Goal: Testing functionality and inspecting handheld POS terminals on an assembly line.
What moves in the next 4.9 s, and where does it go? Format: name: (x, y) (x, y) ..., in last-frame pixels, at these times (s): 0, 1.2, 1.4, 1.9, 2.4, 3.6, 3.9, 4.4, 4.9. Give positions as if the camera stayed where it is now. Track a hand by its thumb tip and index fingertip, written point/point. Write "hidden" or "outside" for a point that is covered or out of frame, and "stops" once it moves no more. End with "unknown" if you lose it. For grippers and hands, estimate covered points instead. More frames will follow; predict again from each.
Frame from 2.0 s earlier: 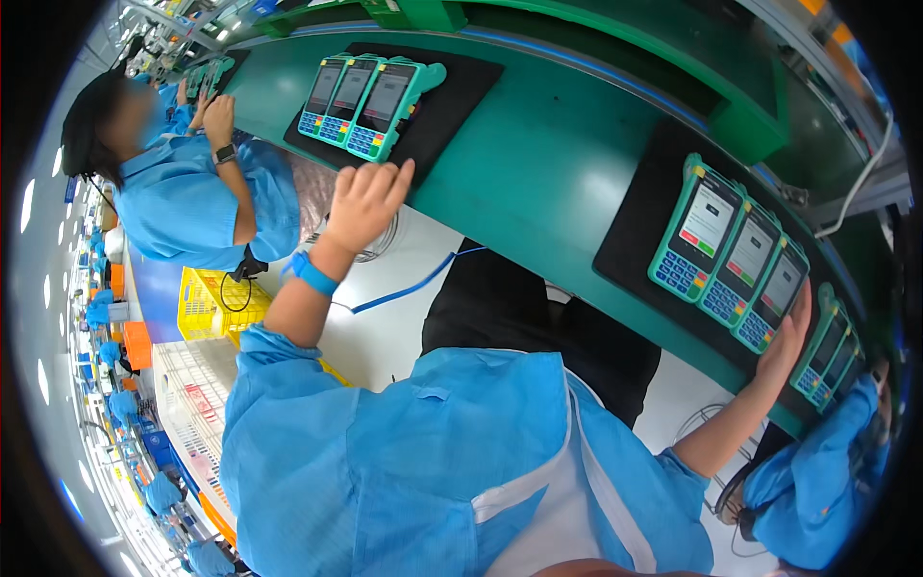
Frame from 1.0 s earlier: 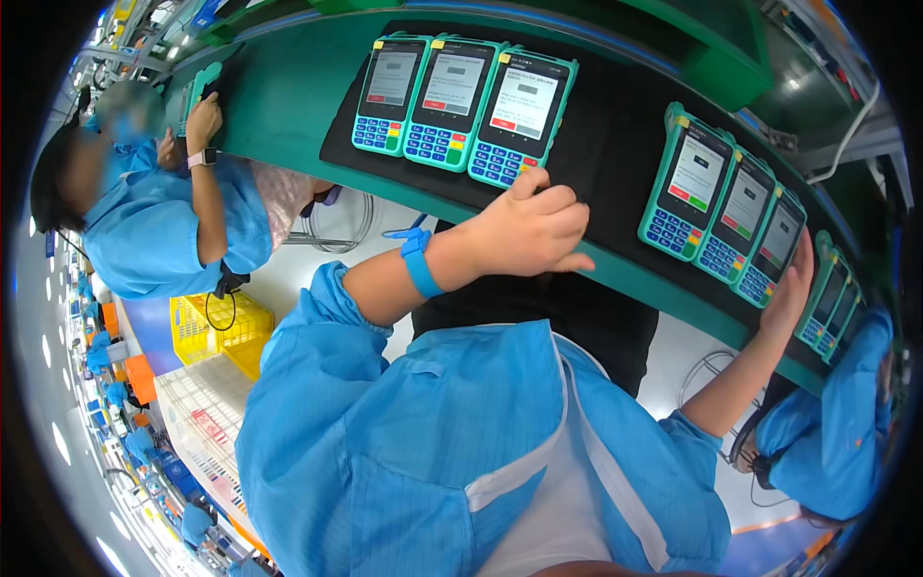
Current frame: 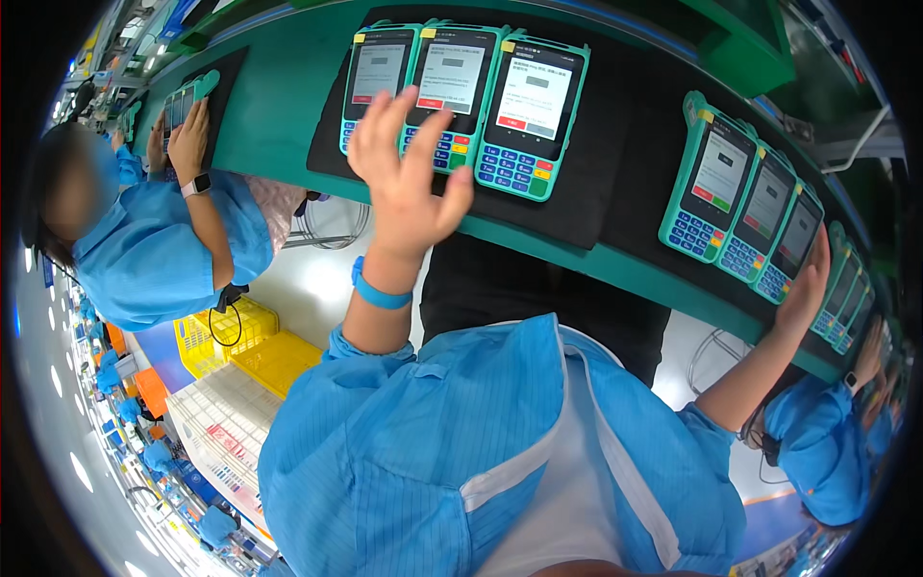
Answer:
left hand: (463, 166)/(446, 113) (529, 192)/(545, 143) (526, 189)/(538, 140) (402, 137)/(384, 103) (469, 160)/(461, 113) (517, 124)/(517, 82) (466, 106)/(463, 67) (388, 93)/(382, 62) (262, 105)/(279, 95)

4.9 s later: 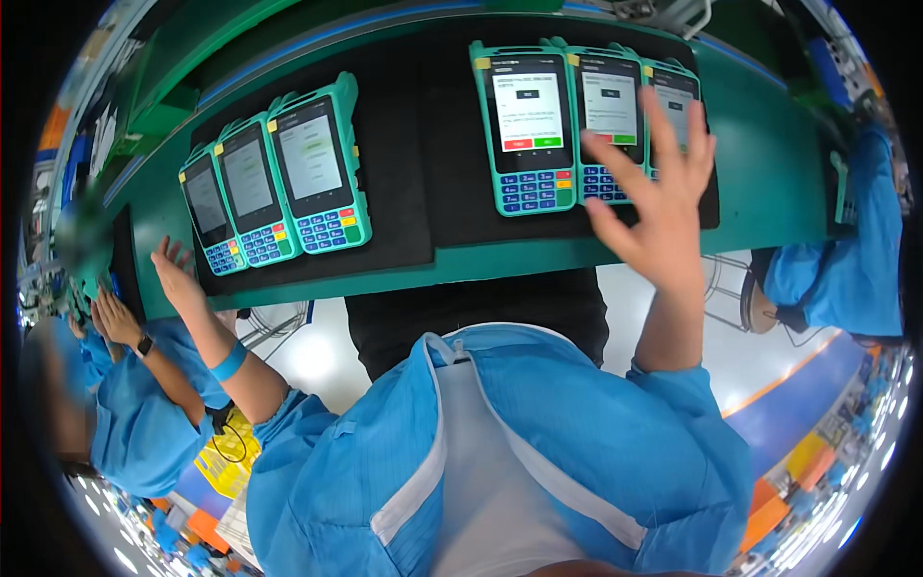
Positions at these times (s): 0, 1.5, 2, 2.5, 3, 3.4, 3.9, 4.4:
black mat with three green POS terminals: (281, 180) (281, 180) (281, 180) (287, 169) (390, 147) (516, 133) (537, 124) (532, 128)
black mat with three green POS terminals: (584, 133) (584, 133) (584, 133) (580, 121) (703, 142) (742, 155) (754, 147) (754, 147)
left hand: (155, 255)/(166, 237) (185, 216)/(184, 226) (195, 210)/(196, 225) (203, 188)/(194, 198) (276, 152)/(251, 148) (387, 163)/(347, 129) (406, 158)/(374, 117) (403, 177)/(376, 130)
right hand: (606, 196)/(596, 144) (715, 155)/(719, 138) (699, 159)/(705, 147) (690, 126)/(708, 142) (781, 168)/(789, 187) (800, 184)/(801, 191) (697, 204)/(704, 178) (688, 223)/(689, 188)

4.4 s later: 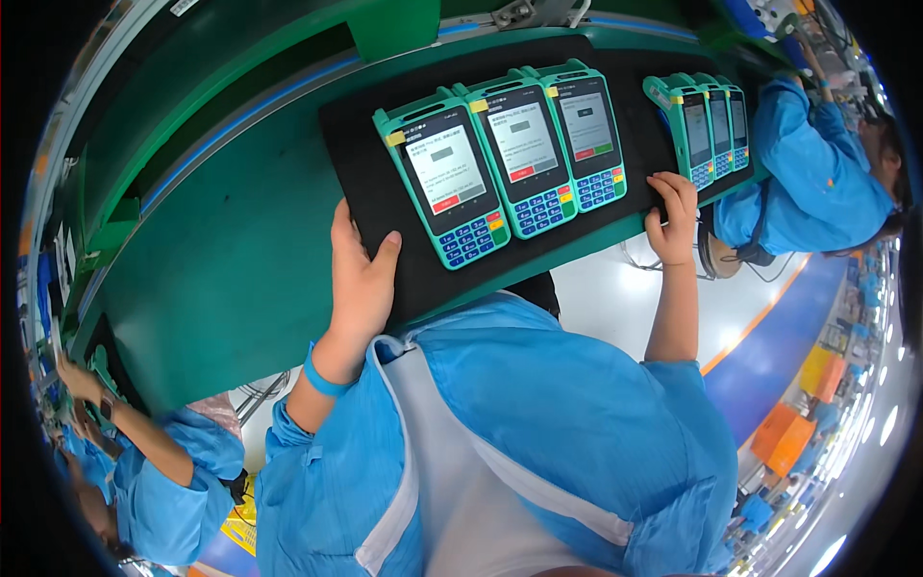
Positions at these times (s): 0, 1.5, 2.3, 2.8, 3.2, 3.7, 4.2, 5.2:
left hand: (392, 237)/(350, 194) (456, 189)/(377, 115) (431, 198)/(379, 129) (343, 181)/(335, 156) (319, 205)/(331, 191) (320, 223)/(326, 218) (322, 219)/(329, 214) (509, 87)/(462, 49)
right hand: (657, 209)/(652, 180) (562, 155)/(624, 72) (615, 155)/(627, 89) (717, 72)/(716, 52) (763, 8)/(784, 9) outside outside (542, 79)/outside

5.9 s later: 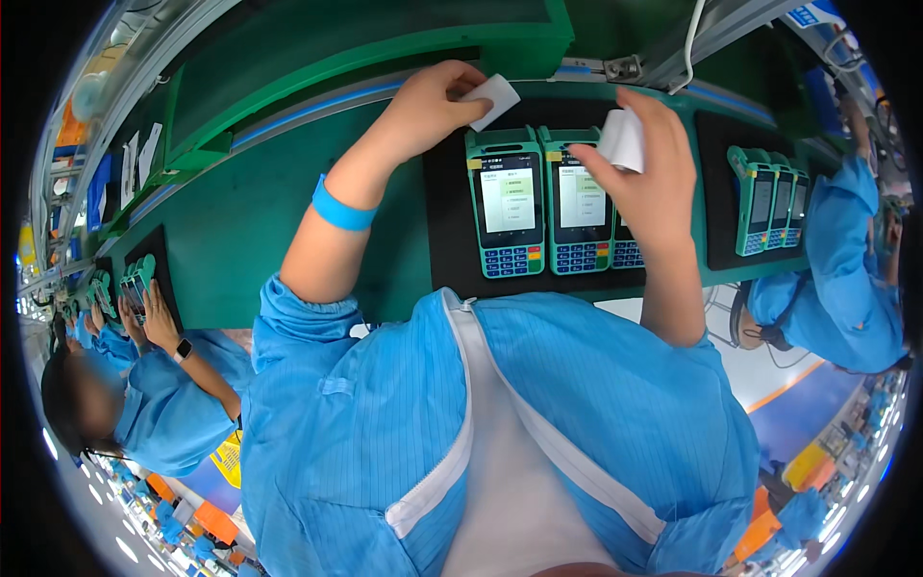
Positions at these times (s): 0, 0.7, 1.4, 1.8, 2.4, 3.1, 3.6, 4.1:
white paper roll: (492, 101) (494, 129) stops
white paper roll: (613, 137) (649, 141) (633, 140) (582, 161) (585, 147) (549, 98) (555, 107) (552, 121)
white paper roll: (630, 143) (675, 140) (656, 137) (615, 151) (616, 158) (617, 167) (666, 175) (659, 170)
left hand: (489, 104)/(481, 84) (492, 131)/(496, 110) (492, 136)/(493, 115) (574, 142)/(563, 111) (605, 166)/(584, 130) (559, 103)/(551, 87) (555, 112)/(552, 87) (549, 114)/(555, 98)
right hand: (577, 149)/(621, 93) (624, 141)/(665, 101) (605, 145)/(645, 96) (561, 178)/(596, 98) (552, 170)/(594, 91) (577, 179)/(636, 99) (626, 181)/(697, 117) (624, 177)/(695, 113)

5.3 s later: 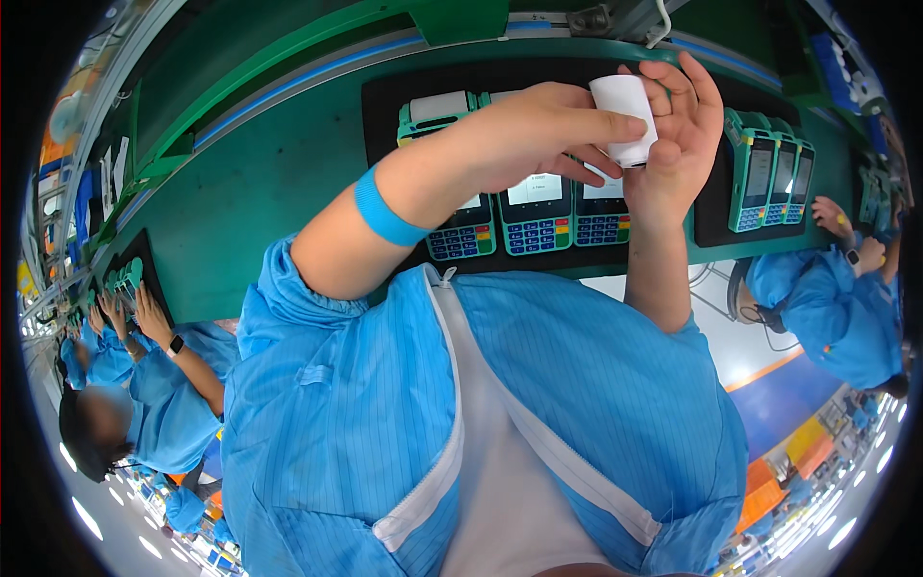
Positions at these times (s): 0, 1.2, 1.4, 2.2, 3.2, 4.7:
black mat with three green POS terminals: (522, 170) (522, 170) (522, 170) (522, 170) (538, 148) (781, 175)
white paper roll: (625, 118) (621, 67) (605, 62) (599, 95) (610, 91) (610, 91)
left hand: (637, 123)/(627, 134) (624, 79)/(603, 53) (599, 69)/(582, 44) (598, 89)/(584, 70) (280, 217)/(287, 221) (294, 186)/(294, 170)
right hand: (660, 154)/(682, 58) (723, 169)/(769, 123) (710, 142)/(751, 120) (703, 123)/(733, 110) (367, 183)/(366, 141) (730, 175)/(725, 148)

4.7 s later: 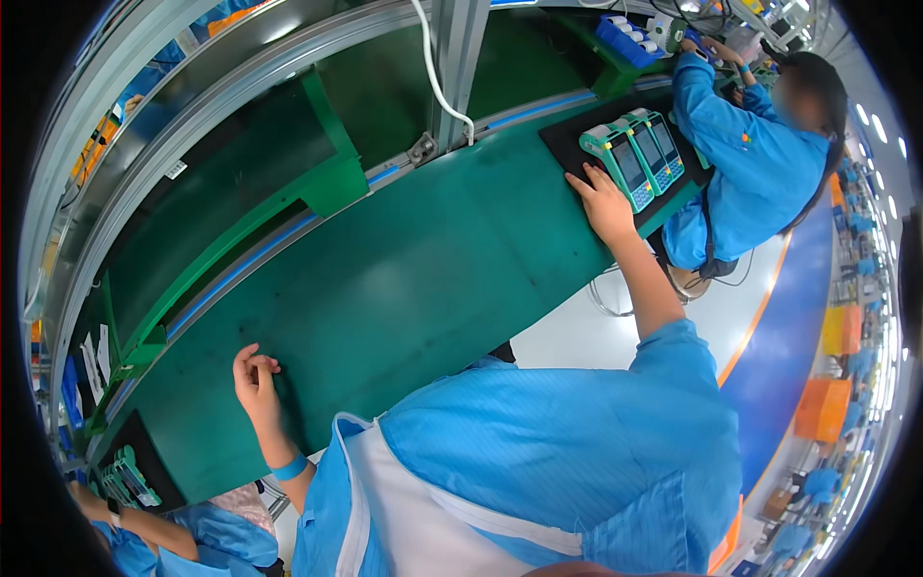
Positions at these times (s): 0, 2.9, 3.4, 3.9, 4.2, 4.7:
left hand: (259, 357)/(255, 344) (343, 319)/(343, 314) (344, 320)/(345, 313) (346, 319)/(346, 312) stops

